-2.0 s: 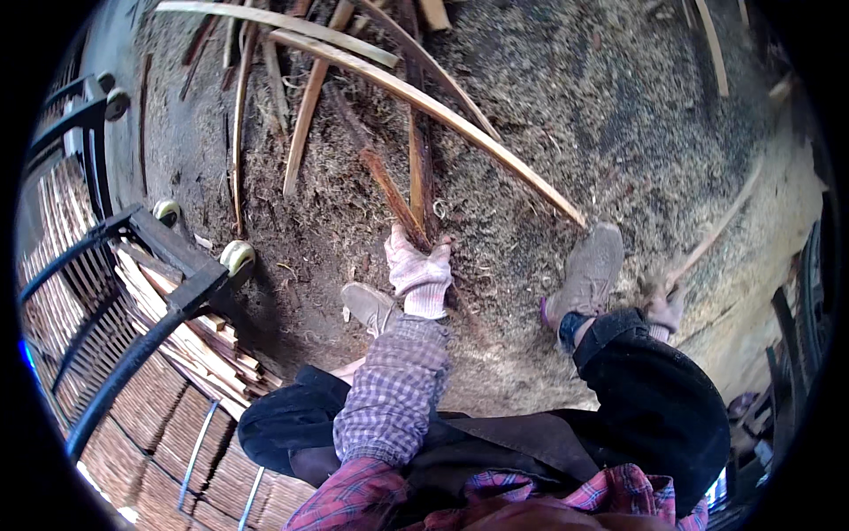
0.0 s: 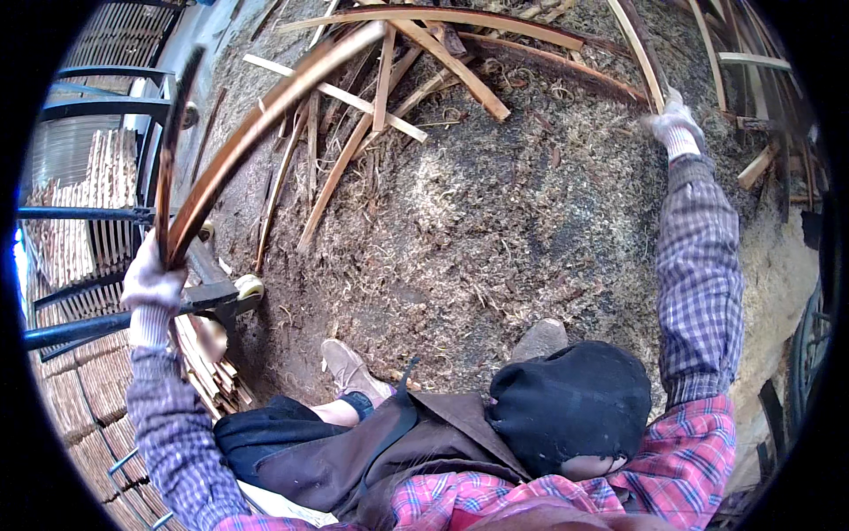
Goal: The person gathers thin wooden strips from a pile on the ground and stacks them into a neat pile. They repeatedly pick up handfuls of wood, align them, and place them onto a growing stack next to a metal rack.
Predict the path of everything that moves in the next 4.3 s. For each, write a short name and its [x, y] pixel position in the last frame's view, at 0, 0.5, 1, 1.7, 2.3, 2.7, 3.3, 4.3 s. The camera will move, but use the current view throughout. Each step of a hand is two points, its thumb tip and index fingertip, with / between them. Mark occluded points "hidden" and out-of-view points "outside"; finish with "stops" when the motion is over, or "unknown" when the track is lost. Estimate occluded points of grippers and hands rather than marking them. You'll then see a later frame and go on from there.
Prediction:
large bundle of wooden strips: [639, 46] [666, 95] [546, 34] [545, 74] [497, 77] [494, 104] [485, 106] [532, 118]
handful of bark-edged strips: [212, 173] [274, 158] [312, 169] [318, 158] [353, 164] [432, 145] [256, 116] hidden
flat light wooden strip: [338, 170] [338, 170] [338, 170] [338, 170] [338, 170] [338, 170] [338, 170] [347, 201]
left hand: [177, 245]/[174, 225] [297, 165]/[286, 165] [300, 171]/[315, 177] [310, 153]/[333, 158] [391, 165]/[371, 158] [451, 179]/[420, 156] [279, 118]/[283, 125] [321, 226]/[322, 223]
right hand: [655, 120]/[674, 95] [674, 150]/[656, 145] [546, 65]/[559, 17] [552, 140]/[588, 81] [503, 145]/[544, 113] [498, 149]/[527, 130] [540, 142]/[499, 152] [577, 159]/[569, 158]

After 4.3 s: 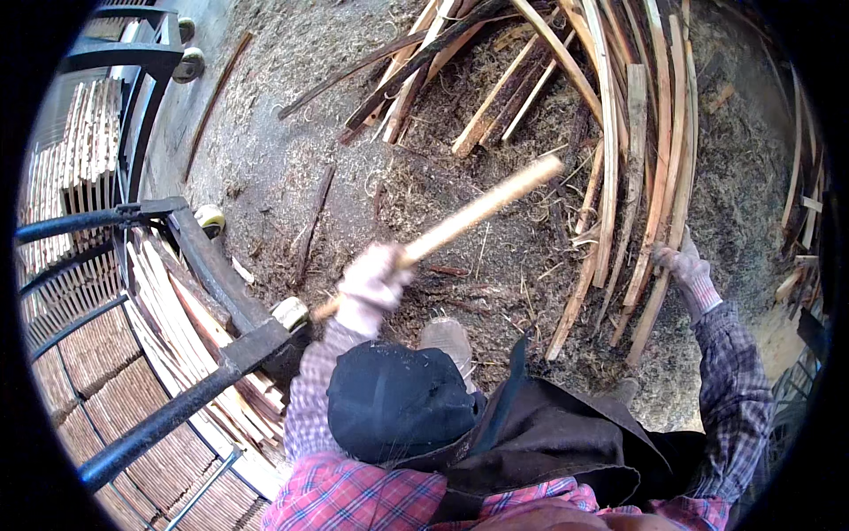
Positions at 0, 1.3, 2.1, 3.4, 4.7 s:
large bundle of wooden strips: [637, 173] [596, 120] [613, 191] [601, 200] [582, 143]
left hand: [403, 257]/[404, 253] [507, 73]/[492, 71] [562, 159]/[544, 133] [366, 252]/[341, 211] [542, 109]/[542, 111]
right hand: [671, 233]/[659, 223] [671, 139]/[627, 125] [678, 186]/[661, 182] [667, 172]/[650, 152] [646, 163]/[610, 150]

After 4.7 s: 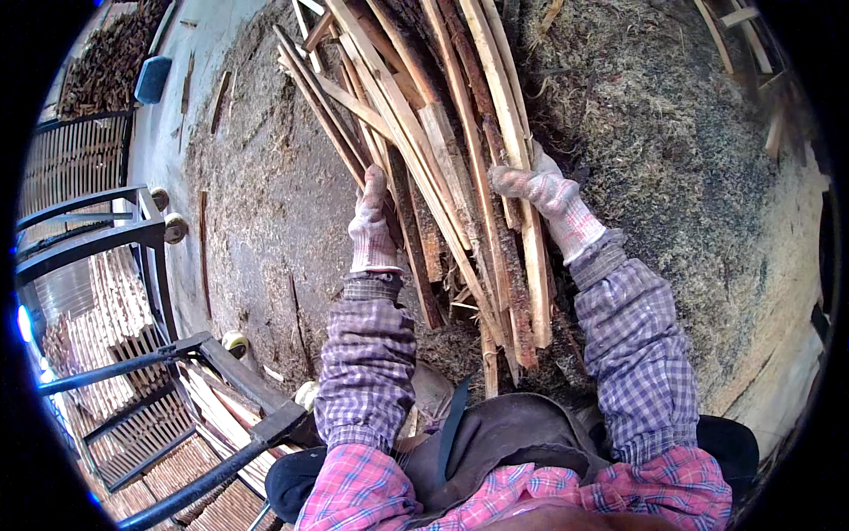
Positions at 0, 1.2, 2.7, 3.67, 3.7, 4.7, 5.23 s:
large bundle of wooden strips: [444, 159] [457, 190] [482, 203] [472, 235] [474, 237] [485, 275] [458, 453]
left hand: [370, 167]/[390, 160] [374, 217]/[401, 190] [381, 254]/[417, 224] [394, 287]/[433, 253] [391, 291]/[429, 255] [402, 262]/[433, 242] [387, 477]/[433, 440]
right hand: [532, 129]/[494, 141] [533, 185]/[518, 175] [567, 238]/[535, 228] [561, 216]/[547, 198] [556, 219]/[540, 203] [528, 203]/[531, 205] [554, 478]/[509, 448]

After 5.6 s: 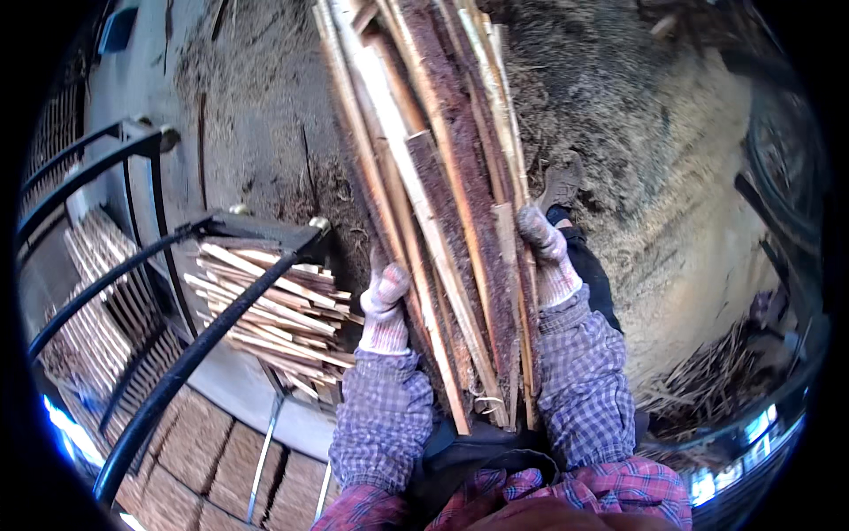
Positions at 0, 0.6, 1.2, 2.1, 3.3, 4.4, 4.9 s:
large bundle of wooden strips: [438, 199] outside [374, 503] [309, 434] [272, 378] [286, 366] [282, 384]
left hand: [388, 275]/[400, 239] [319, 486]/[331, 449] [389, 520]/[381, 480] [344, 466]/[343, 450] [288, 380]/[285, 388] stops
right hand: [531, 218]/[503, 201] [456, 530]/[450, 421] [455, 512]/[460, 484] [329, 461]/[320, 431] [228, 353]/[212, 350] [223, 331]/[215, 328] [213, 364]/[210, 362]

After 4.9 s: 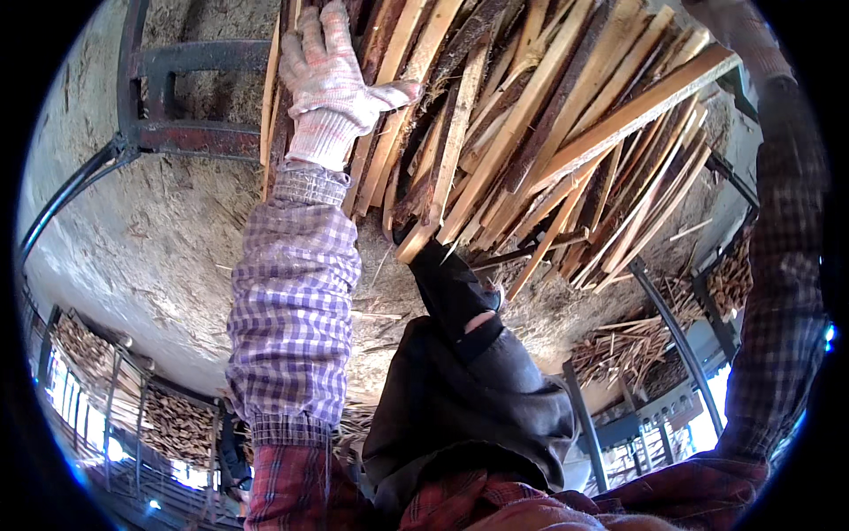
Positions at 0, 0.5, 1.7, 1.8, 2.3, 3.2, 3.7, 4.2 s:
large bundle of wooden strips: [464, 100] [455, 97] [437, 139] stops
broad tan wooden strip: [454, 139] [454, 139] [454, 139] [454, 139] [403, 159] [371, 237] [348, 284] hidden
thin pale wooden strip: hidden hidden [510, 275] [510, 275] [490, 273] [454, 369] [546, 395] hidden
left hand: [405, 82]/[342, 4] [395, 79]/[350, 24] [313, 312]/[296, 282] [347, 300]/[331, 267] [426, 227]/[386, 200] [339, 336]/[315, 320] [327, 423]/[314, 401] [306, 353]/[274, 316]

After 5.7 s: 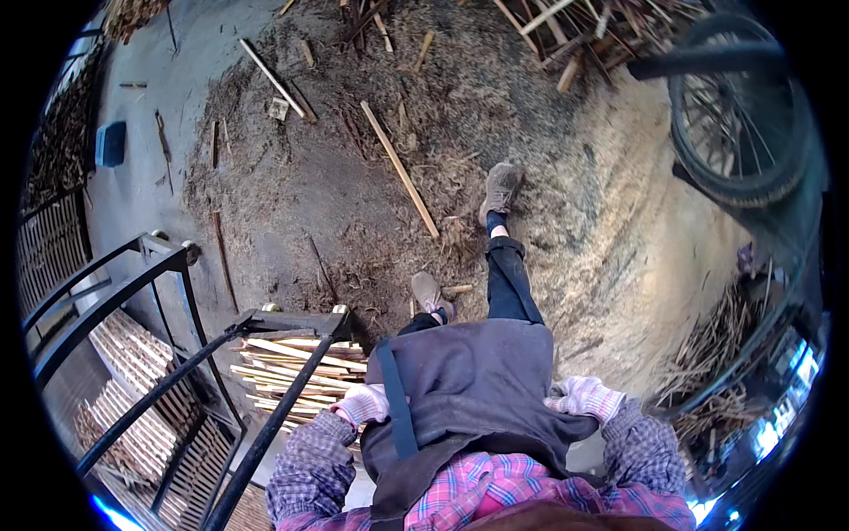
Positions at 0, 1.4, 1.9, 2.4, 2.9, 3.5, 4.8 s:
long yellowish wooden strip: [401, 169] [285, 102] [291, 96] [280, 80] [282, 92] hidden hidden
small bunch of brown and tan strips: [365, 20] [347, 37] [324, 26] [341, 25] [380, 49] [414, 47] [444, 70]
small bunch of dark wooden strips: hidden hidden hidden hidden hidden [358, 46] [389, 76]
left hand: [391, 409]/[389, 402] [302, 92]/[285, 104] [312, 94]/[283, 104] [299, 106]/[285, 105] [311, 117]/[296, 114] [370, 35]/[355, 24] [413, 95]/[395, 88]
right hand: [547, 401]/[554, 391] [355, 27]/[392, 4] [367, 32]/[388, 6] [377, 39]/[386, 15] [434, 92]/[454, 56] [455, 95]/[477, 62] [472, 107]/[483, 77]

